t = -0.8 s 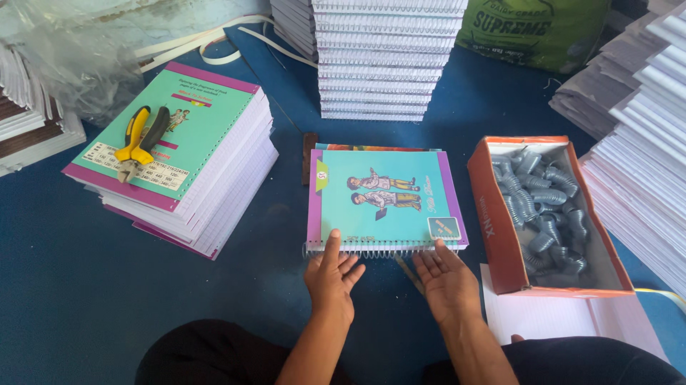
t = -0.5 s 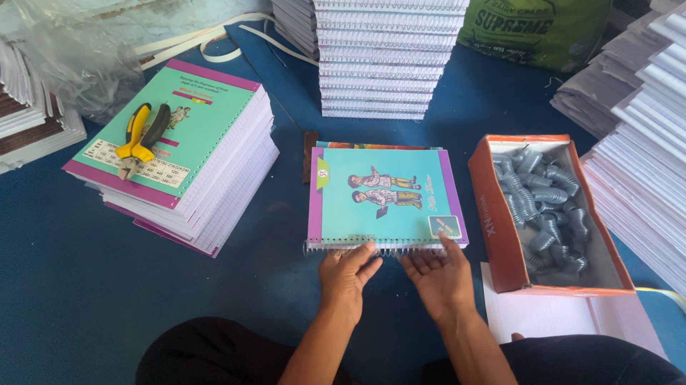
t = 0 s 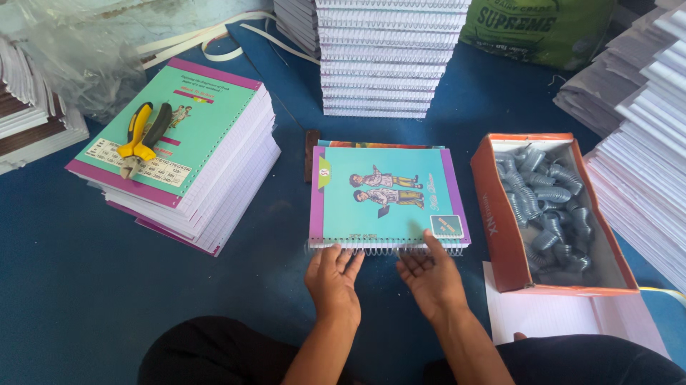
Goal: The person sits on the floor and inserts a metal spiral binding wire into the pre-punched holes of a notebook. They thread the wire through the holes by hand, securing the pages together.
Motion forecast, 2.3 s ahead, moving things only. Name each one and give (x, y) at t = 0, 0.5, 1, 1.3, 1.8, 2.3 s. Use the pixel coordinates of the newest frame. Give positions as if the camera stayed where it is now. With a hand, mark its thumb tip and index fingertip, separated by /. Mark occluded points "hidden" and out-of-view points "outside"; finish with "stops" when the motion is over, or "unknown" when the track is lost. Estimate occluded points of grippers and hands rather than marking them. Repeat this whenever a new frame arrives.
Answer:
left hand: (337, 240)/(338, 235) (325, 238)/(332, 237) (325, 233)/(334, 237) (331, 230)/(336, 243) (324, 232)/(334, 244) (323, 229)/(337, 243)
right hand: (428, 235)/(417, 242) (422, 232)/(411, 247) (425, 235)/(420, 246) (437, 241)/(425, 239) (444, 246)/(432, 241) (464, 251)/(461, 250)

